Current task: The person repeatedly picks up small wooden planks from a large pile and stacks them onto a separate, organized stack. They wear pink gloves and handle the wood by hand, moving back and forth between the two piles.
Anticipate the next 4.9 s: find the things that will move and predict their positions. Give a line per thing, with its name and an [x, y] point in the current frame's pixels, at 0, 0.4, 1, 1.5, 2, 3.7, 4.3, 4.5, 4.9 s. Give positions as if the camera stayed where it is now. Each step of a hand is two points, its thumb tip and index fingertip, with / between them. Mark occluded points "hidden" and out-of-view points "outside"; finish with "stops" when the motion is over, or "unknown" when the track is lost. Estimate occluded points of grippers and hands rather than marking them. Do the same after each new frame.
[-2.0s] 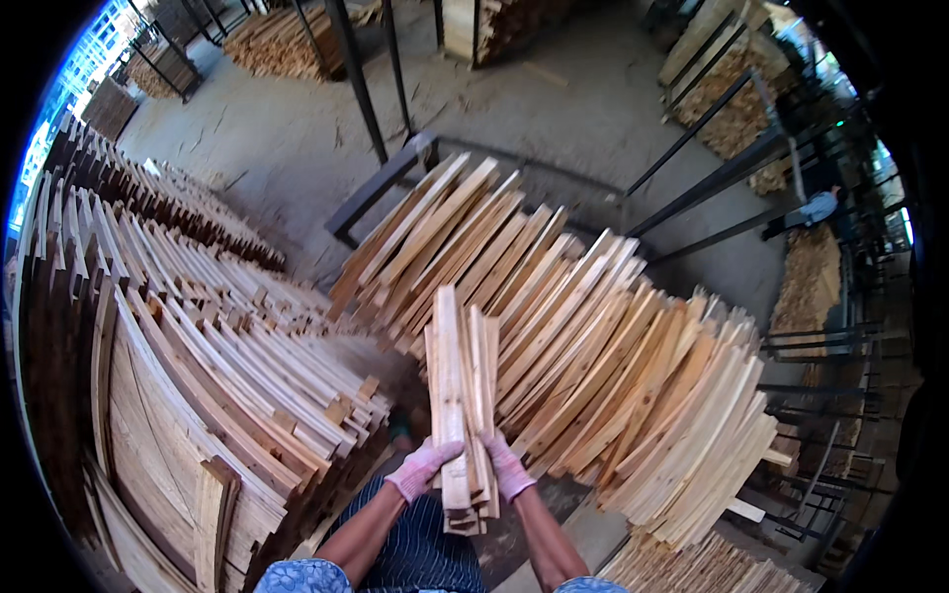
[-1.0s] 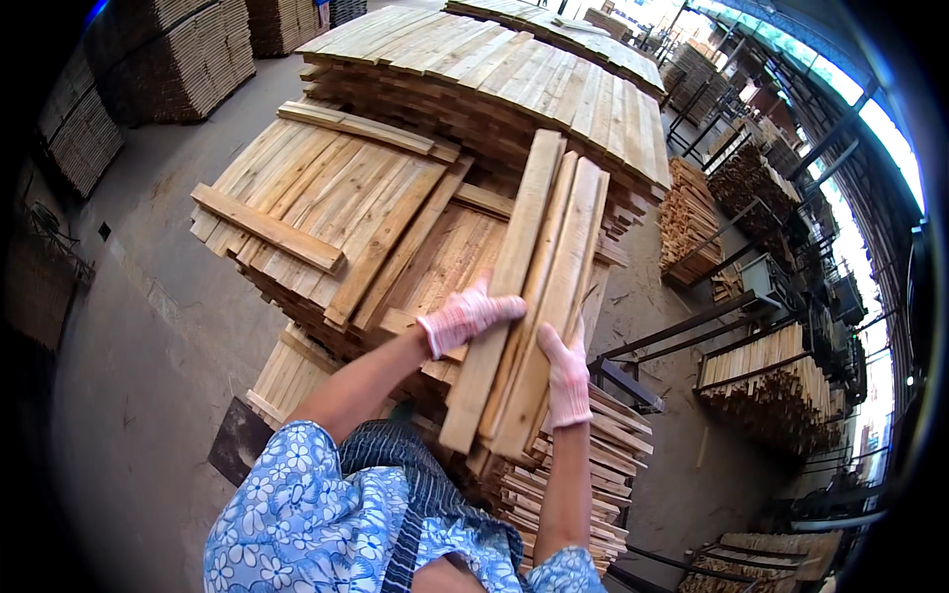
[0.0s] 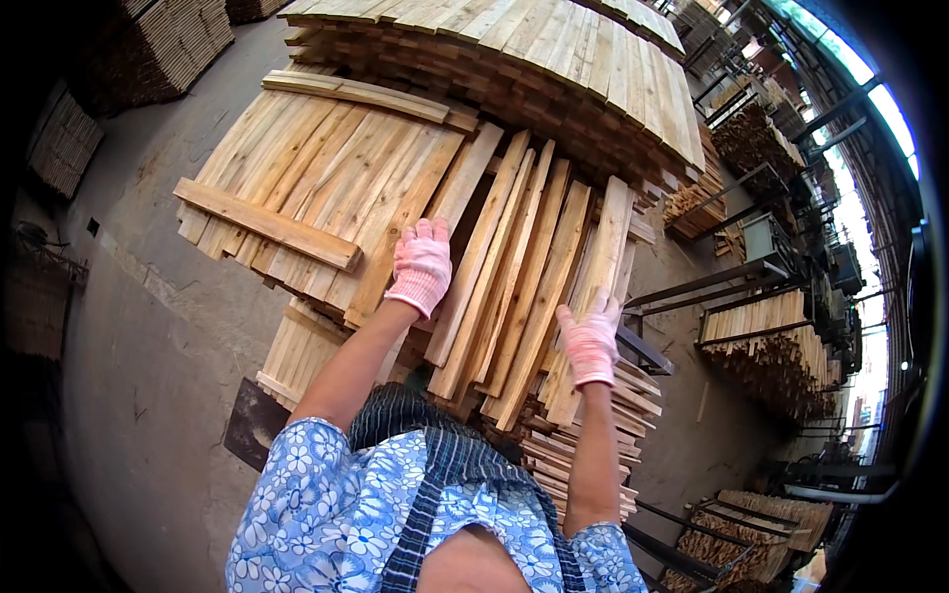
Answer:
left hand: [439, 251]/[438, 220] [441, 243]/[437, 213] [446, 224]/[437, 202] [496, 243]/[485, 210] [471, 264]/[477, 232] [448, 266]/[439, 234] [489, 293]/[491, 260] [486, 294]/[491, 263] [492, 284]/[495, 258]
right hand: [572, 313]/[611, 289] [552, 282]/[588, 261] [503, 257]/[538, 238] [512, 276]/[528, 253] [505, 273]/[522, 247] [508, 285]/[542, 253] [518, 278]/[548, 248] [513, 270]/[542, 247] [586, 297]/[627, 270]

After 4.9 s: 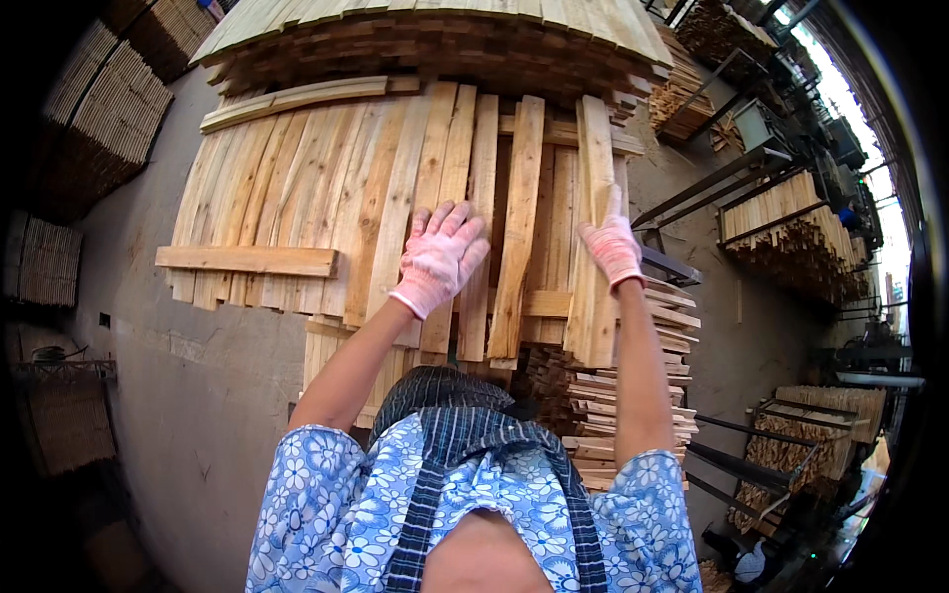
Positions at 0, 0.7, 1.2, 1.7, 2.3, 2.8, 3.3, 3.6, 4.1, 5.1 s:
pale wooden plank: [598, 230] [475, 224] [530, 225] hidden hidden hidden hidden hidden hidden hidden
flat wooden plank: hidden [583, 224] [596, 237] [572, 233] [559, 235] [531, 230] [531, 225] hidden hidden hidden
second bundle of wooden planks: hidden hidden hidden hidden hidden hidden [656, 351] [656, 351] [636, 336] [655, 351]
left hand: [479, 243]/[474, 216] [442, 237]/[445, 219] [479, 292]/[474, 242] [514, 310]/[518, 264] [468, 374]/[496, 338] [458, 318]/[485, 295] [624, 413]/[620, 409] [599, 352]/[590, 348] [590, 312]/[560, 300] [599, 344]/[580, 335]
right hand: [583, 227]/[617, 187] [455, 224]/[476, 176] [577, 229]/[608, 196] [546, 220]/[582, 200] [549, 222]/[561, 211] [551, 243]/[557, 213] [559, 399]/[559, 394] [584, 379]/[582, 378] [605, 327]/[613, 358] [618, 348]/[609, 368]

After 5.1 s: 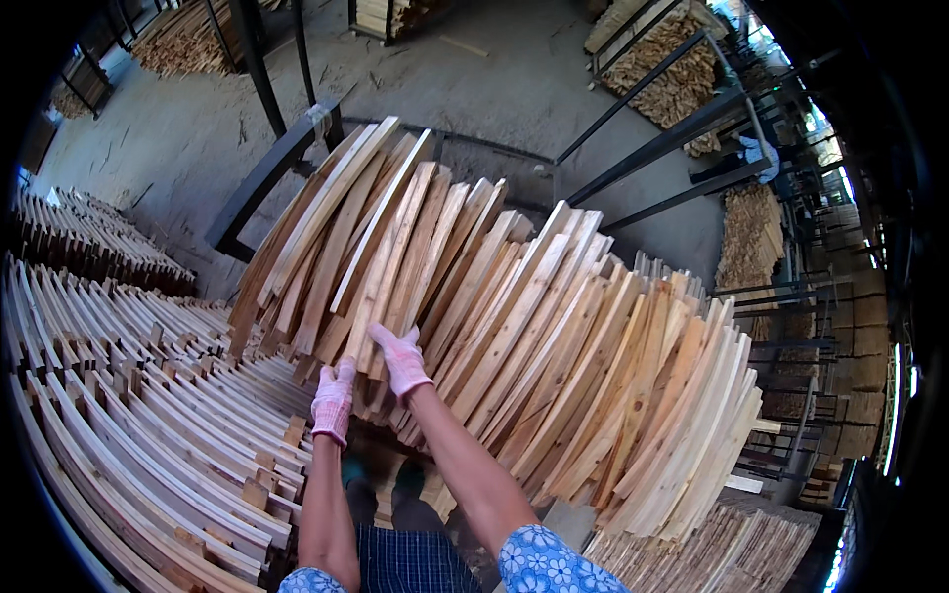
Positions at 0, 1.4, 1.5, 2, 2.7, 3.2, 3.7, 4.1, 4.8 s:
second bundle of wooden planks: [397, 267] [472, 515] outside hidden hidden hidden hidden hidden hidden
left hand: [350, 358]/[335, 368] [444, 528]/[395, 451] outside/[370, 490] unknown
right hand: [371, 324]/[412, 327] [456, 546]/[481, 462] outside/[514, 495] unknown

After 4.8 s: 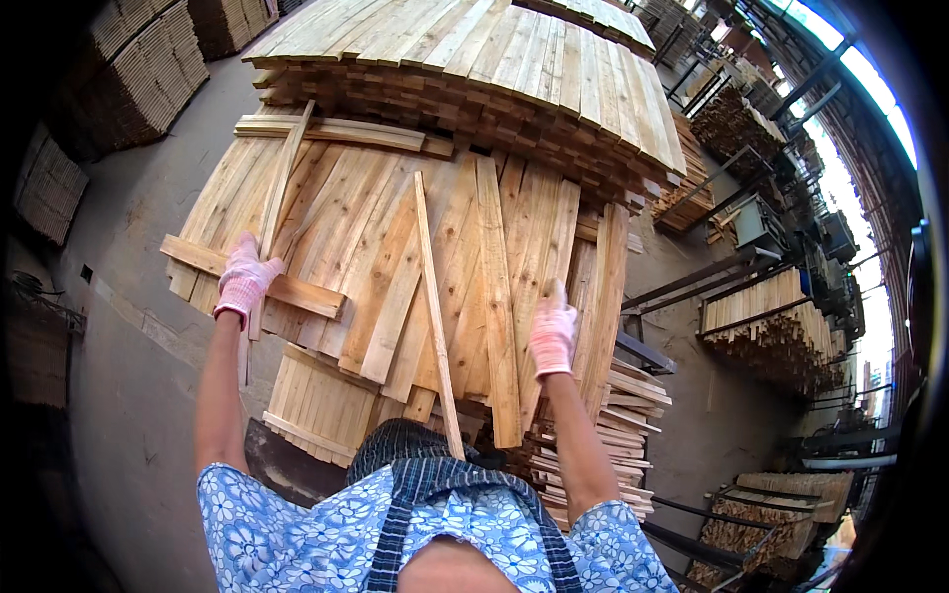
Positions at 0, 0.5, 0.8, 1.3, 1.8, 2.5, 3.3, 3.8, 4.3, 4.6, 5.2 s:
pair of wooden slats: [270, 230] [285, 230] [282, 226] [272, 217] [274, 212] [437, 267] [607, 342] [601, 321] [610, 341] [597, 332] [552, 305]
light wooden plank: [498, 296] [504, 293] [476, 284] [494, 291] [576, 314] [567, 311] hidden hidden hidden hidden hidden
left hand: [276, 260]/[252, 238] [287, 242]/[268, 203] [280, 243]/[267, 211] [278, 231]/[269, 193] [278, 228]/[269, 188] [436, 312]/[441, 266] [613, 368]/[597, 312] [547, 467]/[573, 422] [554, 460]/[583, 448] [554, 453]/[583, 447] [537, 456]/[574, 437]
right hand: [542, 302]/[560, 282] [493, 298]/[514, 268] [465, 306]/[479, 266] [480, 317]/[506, 265] [563, 308]/[575, 290] [575, 315]/[611, 301] [621, 339]/[642, 309] [585, 320]/[615, 299] [611, 341]/[621, 320] [600, 332]/[605, 312] [609, 322]/[630, 302]

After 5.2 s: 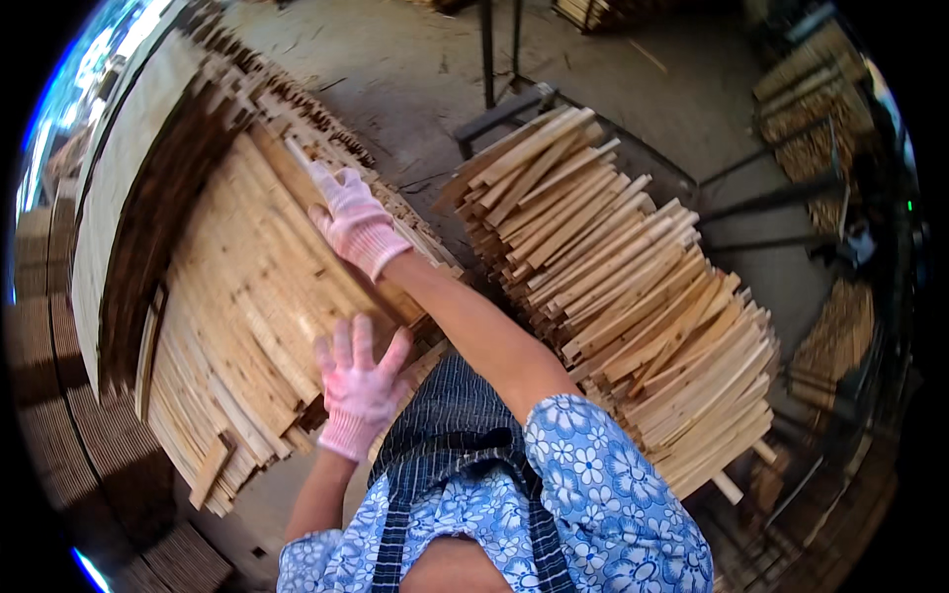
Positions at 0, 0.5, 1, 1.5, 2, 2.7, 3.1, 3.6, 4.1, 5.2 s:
pair of wooden slats: [334, 230] [307, 252] hidden hidden hidden hidden hidden hidden hidden hidden
third bundle of wooden planks: [519, 163] [519, 163] [519, 163] [512, 189] [528, 177] [541, 191] [556, 199] [561, 247] [594, 242] [191, 369]
left hand: [410, 379]/[409, 334] [583, 255]/[581, 257] [476, 197]/[468, 189] [472, 173]/[444, 158] [492, 193]/[471, 183] [520, 200]/[506, 201] [546, 205]/[547, 222] [546, 274]/[533, 273] [586, 275]/[564, 257] [238, 435]/[225, 402]
right hand: [327, 207]/[324, 166] [529, 318]/[529, 305] [542, 201]/[551, 202] [542, 195]/[561, 199] [509, 202]/[538, 199] [531, 200]/[552, 203] [558, 207]/[572, 208] [566, 274]/[563, 273] [608, 283]/[607, 275] [188, 345]/[209, 339]

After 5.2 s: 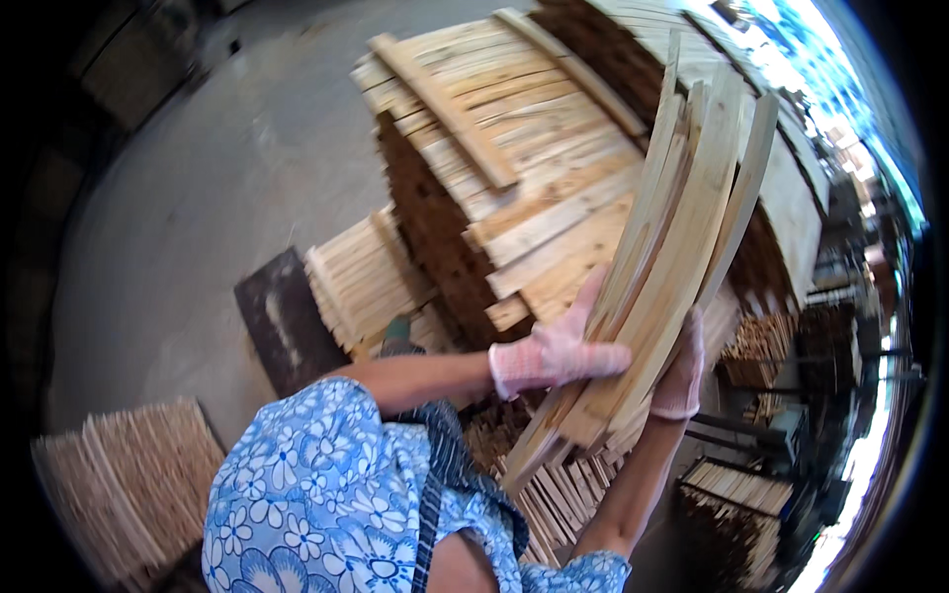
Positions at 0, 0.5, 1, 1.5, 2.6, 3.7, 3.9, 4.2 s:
third bundle of wooden planks: [667, 267] [493, 116] [496, 105] [498, 107] [495, 94] stops
pair of thin spacer slats: hidden [548, 158] [623, 261] [683, 405] [579, 174] [699, 248] [695, 251] [691, 244]
pair of pale slats: hidden hidden hidden [450, 90] [440, 61] [588, 139] [585, 194] [562, 170]
left hand: [634, 355]/[603, 262] [500, 94]/[468, 77] [482, 145]/[480, 90] [440, 110]/[432, 78] [438, 76]/[430, 52] [530, 217]/[549, 154] [525, 273]/[538, 222] [579, 180]/[583, 135]
right hand: [701, 307]/[668, 285] [552, 126]/[560, 134] [616, 246]/[633, 245] [684, 389]/[712, 393] [572, 151]/[616, 149] [706, 277]/[699, 241] [697, 269]/[692, 242] [690, 233]/[693, 227]

